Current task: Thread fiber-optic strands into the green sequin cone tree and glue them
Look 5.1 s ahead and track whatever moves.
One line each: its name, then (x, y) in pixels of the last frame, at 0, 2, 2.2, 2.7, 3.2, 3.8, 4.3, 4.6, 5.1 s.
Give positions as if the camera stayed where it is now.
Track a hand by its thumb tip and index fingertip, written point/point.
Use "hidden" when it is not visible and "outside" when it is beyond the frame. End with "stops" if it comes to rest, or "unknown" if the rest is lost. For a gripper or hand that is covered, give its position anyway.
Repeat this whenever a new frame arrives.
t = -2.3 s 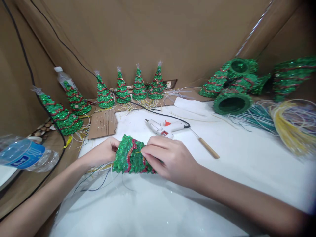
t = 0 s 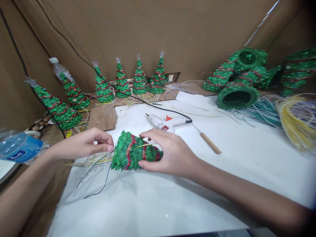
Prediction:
thin yellow and white strand: (142, 145) (109, 151) (109, 153) hidden hidden hidden hidden hidden hidden
left hand: (114, 150)/(105, 155) (102, 155)/(98, 159) (107, 153)/(106, 158) (116, 153)/(114, 160) (113, 155)/(119, 155) (119, 154)/(125, 154) (124, 160)/(124, 161) (125, 158)/(125, 162) (124, 156)/(125, 164)
right hand: (142, 160)/(140, 139) (141, 148)/(139, 153) (141, 147)/(139, 153) (141, 146)/(140, 154) (141, 149)/(138, 153) (140, 151)/(136, 154) (138, 145)/(129, 136) (136, 149)/(129, 136) (136, 148)/(130, 136)

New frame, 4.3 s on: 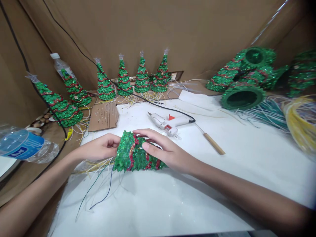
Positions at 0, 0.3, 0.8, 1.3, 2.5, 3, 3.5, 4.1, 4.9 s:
left hand: (126, 159)/(126, 160) (128, 157)/(127, 161) (127, 155)/(128, 163) (126, 157)/(127, 163) (127, 157)/(126, 156) (129, 158)/(125, 156) (129, 159)/(126, 160) (127, 159)/(124, 161) (133, 157)/(121, 158)

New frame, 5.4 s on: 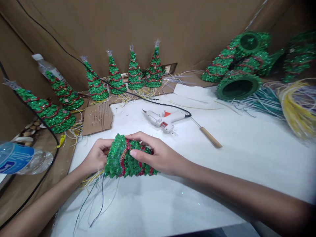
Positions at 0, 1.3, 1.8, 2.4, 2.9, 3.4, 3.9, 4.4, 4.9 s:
green sequin cone tree with red garland: (126, 158) (127, 162) (137, 162) (136, 162) (131, 163) stops
white hot glue gun: (163, 121) (163, 121) (164, 121) (183, 115) (179, 151) (175, 151) stops
left hand: (128, 161)/(117, 159) (124, 159)/(122, 160) (120, 156)/(119, 157) (122, 156)/(120, 159) (123, 159)/(126, 154) (124, 157)/(129, 152) (122, 162)/(126, 152) (121, 162)/(125, 153) (123, 155)/(128, 151)
right hand: (130, 153)/(125, 140) (132, 150)/(124, 138) (182, 117)/(167, 112) (181, 117)/(180, 114) (165, 138)/(176, 138) (168, 138)/(173, 138) (173, 141)/(174, 139) (163, 140)/(172, 135) (164, 138)/(172, 135)

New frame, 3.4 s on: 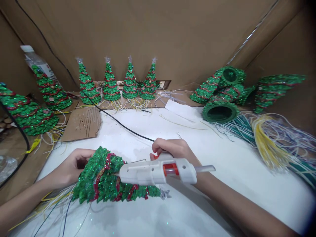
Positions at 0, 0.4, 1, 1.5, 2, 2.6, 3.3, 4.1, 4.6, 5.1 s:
white hot glue gun: (158, 171) (157, 169) (159, 171) (159, 169) (147, 150) (141, 153) (148, 153) (147, 152) (149, 154) (153, 162)
left hand: (103, 173)/(110, 167) (100, 178)/(107, 167) (100, 178)/(106, 167) (103, 171)/(110, 165) (101, 171)/(99, 172) (101, 172)/(98, 172) (101, 171)/(96, 172) (101, 171)/(95, 171) unknown
right hand: (153, 156)/(158, 157) (158, 160)/(159, 158) (147, 158)/(157, 153) (148, 156)/(157, 154) (152, 149)/(156, 147) (152, 142)/(162, 141) (153, 145)/(157, 142) (153, 144)/(156, 144) (154, 147)/(156, 142) (159, 148)/(159, 143)

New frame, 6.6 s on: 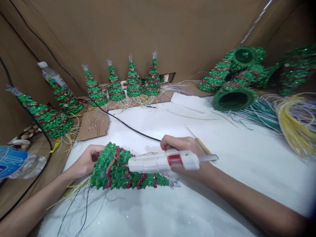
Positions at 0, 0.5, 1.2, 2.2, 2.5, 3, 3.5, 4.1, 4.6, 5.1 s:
green sequin cone tree with red garland: (123, 170) (129, 163) (132, 160) (131, 153) (131, 154) (132, 154) (132, 154) (133, 154) (132, 153) (130, 154)
white hot glue gun: (163, 161) (170, 154) (201, 139) (204, 135) (204, 136) (202, 135) (202, 136) (203, 137) (201, 138) (202, 129)
left hand: (115, 168)/(114, 164) (116, 157)/(118, 152) (124, 149)/(121, 130) (124, 140)/(127, 129) (124, 140)/(127, 129) (123, 141)/(128, 129) (123, 141)/(128, 130) (125, 138)/(129, 129) (122, 136)/(129, 125) (107, 138)/(114, 129)
right hand: (166, 157)/(167, 154) (167, 153)/(172, 151) (190, 136)/(198, 135) (191, 134)/(200, 132) (190, 134)/(199, 133) (189, 134)/(198, 134) (189, 134)/(199, 133) (191, 134)/(199, 135) (190, 136)/(198, 134) (193, 128)/(201, 128)

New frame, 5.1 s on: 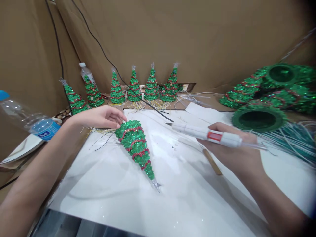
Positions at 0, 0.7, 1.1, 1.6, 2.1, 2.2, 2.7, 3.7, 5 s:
green sequin cone tree with red garland: (136, 145) (135, 146) (132, 146) (132, 146) (132, 146) (132, 146) (130, 141) (131, 141) (145, 153)
white hot glue gun: (205, 134) (174, 149) (170, 148) (165, 146) (159, 140) stops
thin yellow and white strand: hidden (206, 131) (206, 131) (206, 131) (206, 131) (206, 131) (206, 131) (198, 127) (168, 142)
left hand: (121, 127)/(128, 122) (119, 128)/(124, 126) (116, 132)/(118, 130) (117, 133)/(118, 131) (119, 131)/(121, 129) (120, 130)/(121, 129) (122, 124)/(123, 126) (112, 141)/(118, 142) (122, 155)/(126, 150)
right hand: (199, 136)/(208, 138) (192, 152)/(182, 134) (190, 152)/(179, 135) (188, 151)/(178, 133) (177, 144)/(176, 130) (178, 142)/(177, 129) (199, 130)/(202, 121) (213, 133)/(211, 136) (192, 138)/(188, 137)

